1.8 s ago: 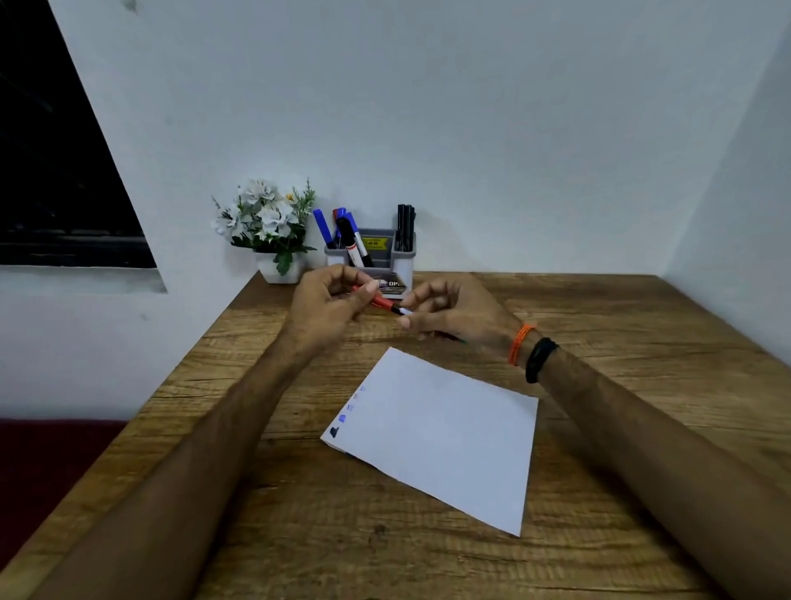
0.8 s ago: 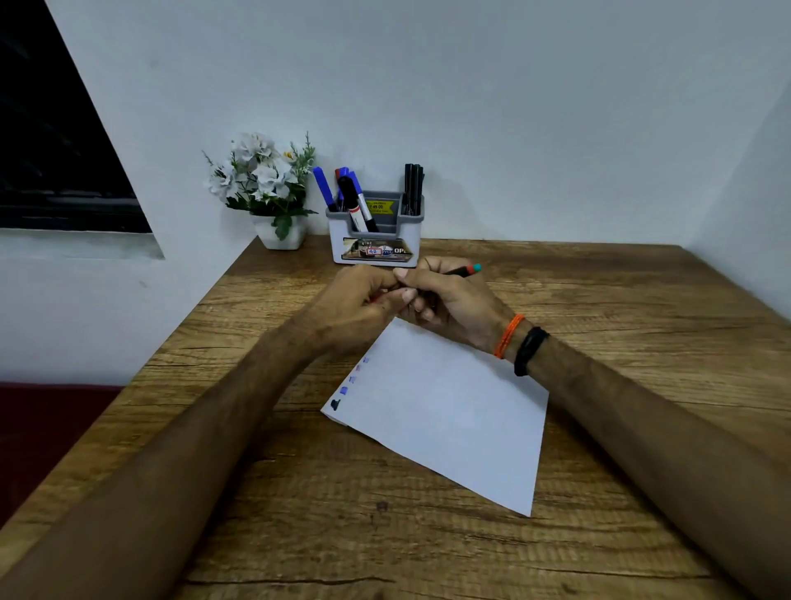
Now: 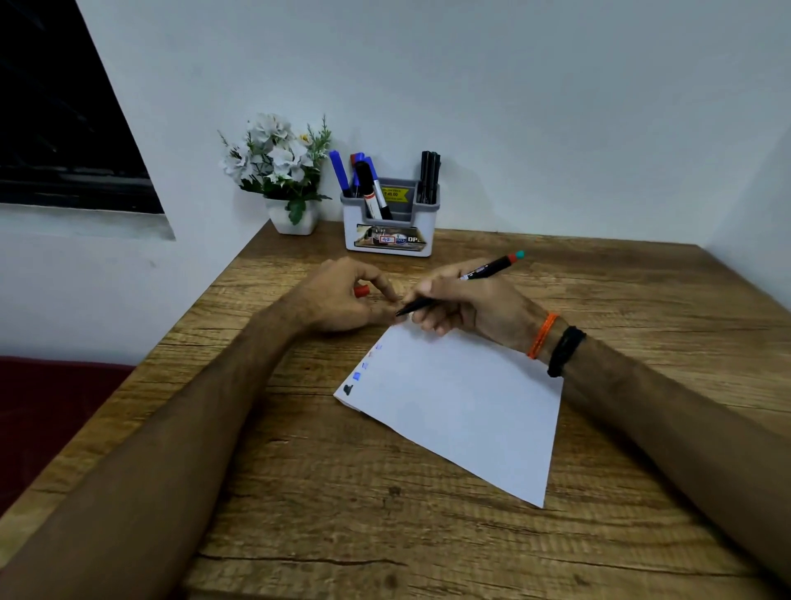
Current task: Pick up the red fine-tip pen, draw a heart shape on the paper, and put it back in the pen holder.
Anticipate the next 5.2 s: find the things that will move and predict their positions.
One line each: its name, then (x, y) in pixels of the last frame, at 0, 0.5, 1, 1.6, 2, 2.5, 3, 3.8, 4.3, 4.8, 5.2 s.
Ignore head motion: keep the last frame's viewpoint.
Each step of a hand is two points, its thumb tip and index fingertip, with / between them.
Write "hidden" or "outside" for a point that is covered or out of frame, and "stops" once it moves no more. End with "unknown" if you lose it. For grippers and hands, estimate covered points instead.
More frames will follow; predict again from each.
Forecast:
red fine-tip pen: (461, 281) (448, 301) (444, 305) (444, 306) (445, 304) (447, 303) (452, 293) (439, 298) (442, 298) (443, 298) (463, 273)
right hand: (415, 288)/(406, 300) (402, 321)/(392, 322) (400, 329)/(395, 330) (399, 326)/(394, 331) (401, 326)/(397, 329) (405, 325)/(401, 328) (403, 311)/(393, 317) (397, 322)/(391, 329) (398, 323)/(394, 330) (400, 321)/(395, 330) (416, 287)/(402, 293)

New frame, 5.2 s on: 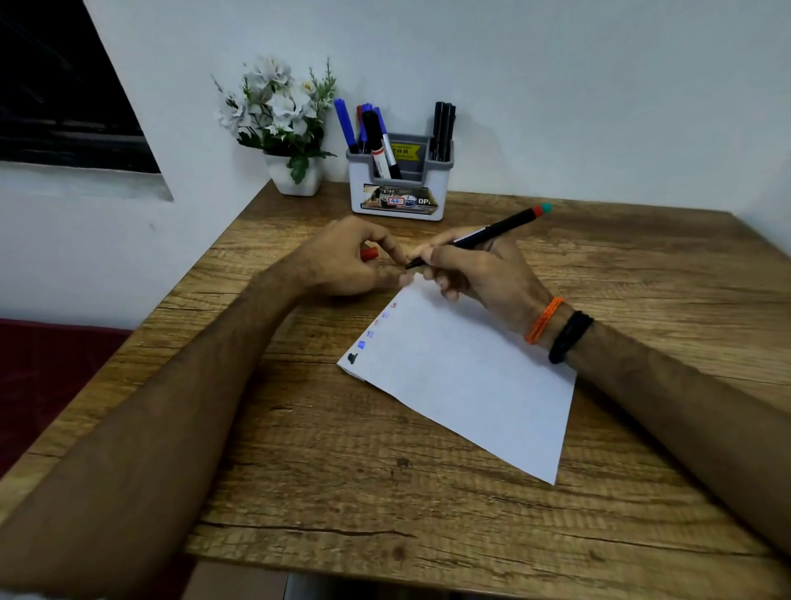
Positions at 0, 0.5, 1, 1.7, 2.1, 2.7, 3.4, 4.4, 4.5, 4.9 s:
red fine-tip pen: (478, 236) (486, 217) (454, 224) (426, 230) (426, 231) (427, 219) (402, 129) (358, 120) stops
left hand: (417, 277)/(408, 262) (394, 234)/(410, 223) (401, 234)/(408, 227) (401, 207)/(400, 233) (404, 209)/(399, 236) (426, 207)/(397, 162) (376, 240)/(354, 226) (373, 237)/(354, 226) (374, 238)/(354, 226) (393, 234)/(374, 220)
right hand: (427, 252)/(412, 257) (450, 214)/(451, 220) (457, 213)/(440, 215) (443, 228)/(438, 240) (445, 232)/(439, 240) (419, 245)/(439, 121) (392, 158)/(414, 40) (366, 123)/(361, 90) (371, 119)/(370, 79) (443, 134)/(445, 118)

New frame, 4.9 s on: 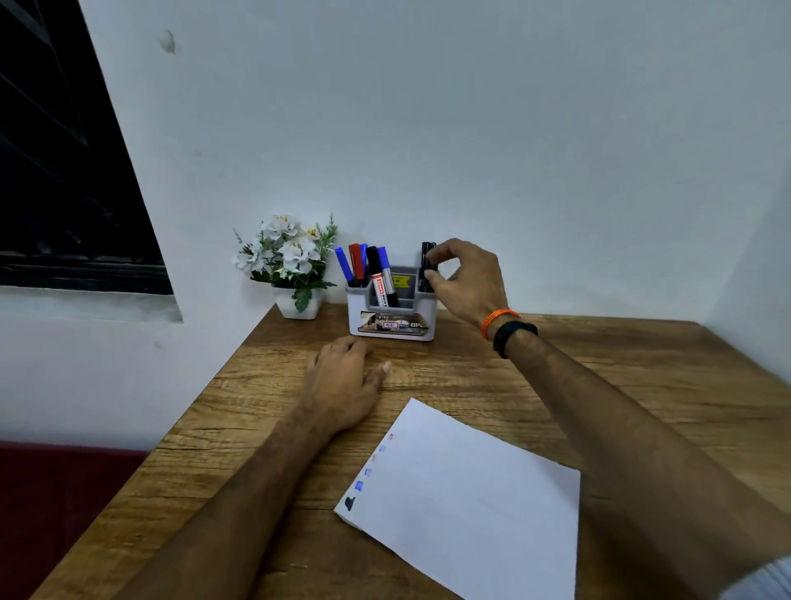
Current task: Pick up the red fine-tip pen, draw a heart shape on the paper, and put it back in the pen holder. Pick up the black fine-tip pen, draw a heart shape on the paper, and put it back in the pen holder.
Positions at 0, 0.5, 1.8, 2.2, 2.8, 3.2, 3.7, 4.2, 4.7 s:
black fine-tip pen: (426, 262) (431, 265) (436, 379) (435, 350) (442, 360) (450, 369) (455, 370) (470, 377) (455, 393)
left hand: (388, 360)/(371, 344) (406, 358)/(394, 342) (419, 341)/(414, 346) (407, 371)/(412, 355) (427, 375)/(426, 391) (435, 381)/(449, 391) (448, 380)/(459, 387) (395, 445)/(396, 399) (394, 456)/(401, 389)
right hand: (430, 272)/(430, 258) (431, 268)/(442, 264) (421, 376)/(431, 366) (442, 365)/(443, 356) (431, 364)/(430, 363) (424, 361)/(444, 377) (434, 361)/(451, 377) (456, 373)/(418, 382) (416, 409)/(406, 409)

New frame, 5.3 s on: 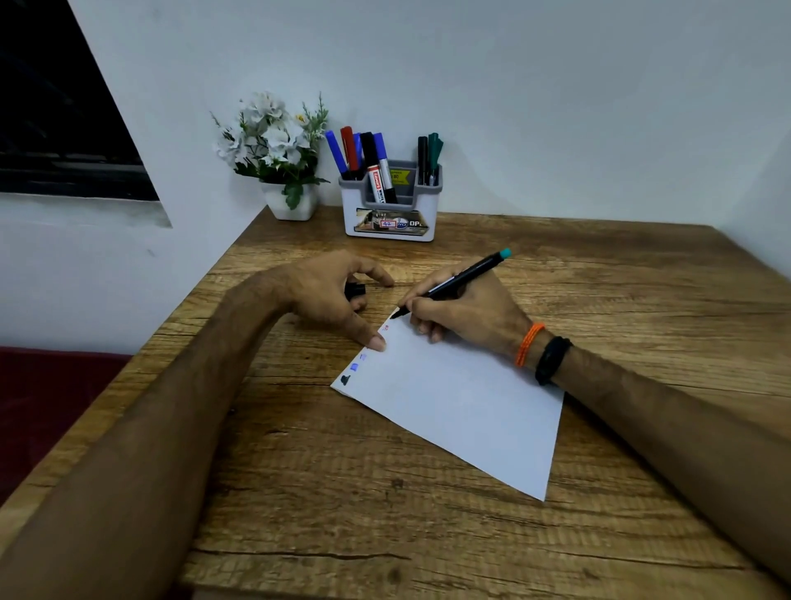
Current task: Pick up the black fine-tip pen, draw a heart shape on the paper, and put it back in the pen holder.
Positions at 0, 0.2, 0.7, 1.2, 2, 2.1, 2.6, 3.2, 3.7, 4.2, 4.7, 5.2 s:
black fine-tip pen: (451, 285) (451, 284) (450, 286) (451, 285) (454, 283) (454, 284) (455, 281) (475, 244) (446, 242) (425, 247) (417, 243) (418, 248)
left hand: (386, 342)/(398, 283) (387, 343)/(397, 285) (389, 339)/(399, 281) (389, 338)/(398, 280) (388, 342)/(399, 283) (388, 341)/(399, 283) (387, 340)/(397, 282) (381, 258)/(393, 254) (391, 250)/(398, 240) (398, 250)/(406, 241) (392, 227)/(389, 240) (393, 231)/(393, 242)
right hand: (412, 302)/(407, 307) (411, 302)/(407, 307) (413, 306)/(406, 310) (415, 305)/(410, 309) (416, 303)/(412, 307) (415, 305)/(409, 309) (414, 296)/(410, 302) (430, 241)/(441, 247) (474, 225)/(432, 227) (438, 237)/(433, 242) (444, 240)/(436, 247) (441, 244)/(442, 254)

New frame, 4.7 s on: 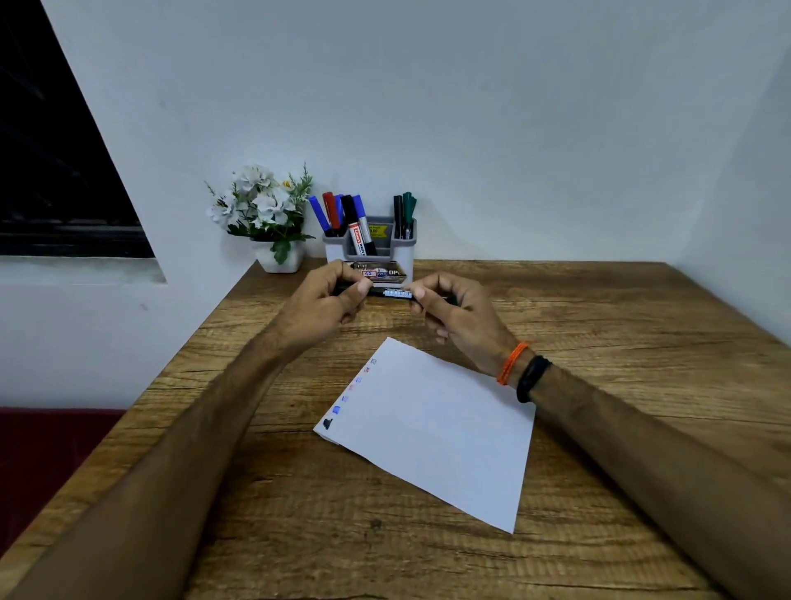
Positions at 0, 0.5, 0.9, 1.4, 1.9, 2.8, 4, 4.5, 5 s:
black fine-tip pen: (394, 292) (395, 296) (386, 291) (393, 289) (365, 209) (334, 214) (343, 208) stops
black fine-tip pen: (398, 216) (398, 216) (398, 216) (398, 216) (398, 216) (398, 216) (398, 216) (403, 212) (412, 194)
left hand: (368, 280)/(367, 292) (370, 284)/(370, 293) (369, 271)/(342, 248) (392, 271)/(360, 238) (362, 310)/(339, 293) (360, 309)/(338, 294) (383, 299)/(375, 287) (383, 300)/(374, 288) (379, 272)/(374, 264)
right hand: (415, 290)/(409, 296) (414, 294)/(414, 302) (395, 308)/(399, 261) (388, 315)/(389, 212) (360, 233)/(367, 138) (346, 221)/(331, 185) (396, 209)/(410, 187) (390, 220)/(405, 196) (400, 176)/(400, 162)

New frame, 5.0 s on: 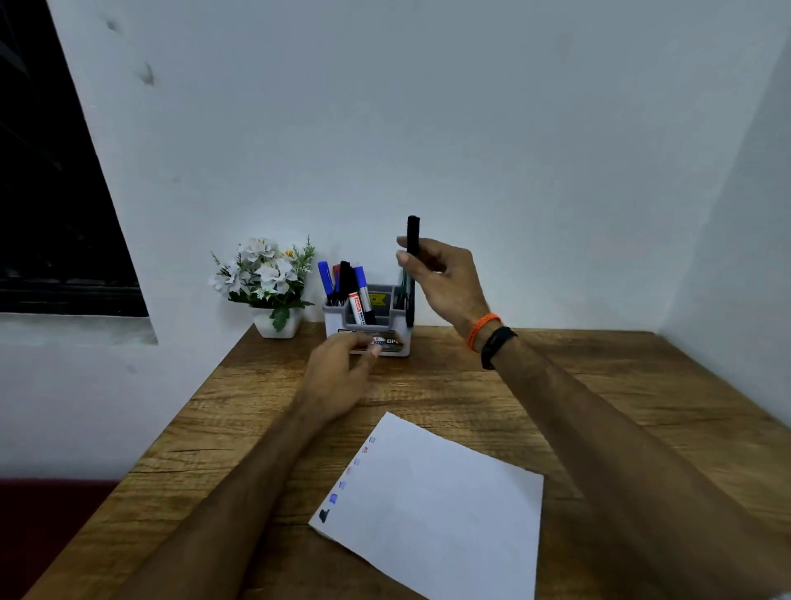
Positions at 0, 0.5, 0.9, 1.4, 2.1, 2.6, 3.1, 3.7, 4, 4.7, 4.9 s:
black fine-tip pen: (412, 271) (411, 399) (399, 374) (407, 378) (416, 386) (438, 389) (429, 398) stops
left hand: (378, 344)/(373, 334) (384, 355)/(381, 351) (361, 371)/(365, 363) (401, 387)/(395, 403) (406, 386)/(416, 396) (378, 451)/(381, 397) (376, 460)/(380, 403) (380, 447)/(381, 399) stops
right hand: (401, 255)/(400, 242) (382, 387)/(395, 350) (409, 373)/(409, 367) (396, 380)/(397, 377) (395, 368)/(414, 388) (425, 375)/(397, 380) (394, 407)/(384, 415) (389, 414)/(386, 421) (390, 418)/(388, 424) (392, 414)/(391, 421) (394, 413)/(391, 421)

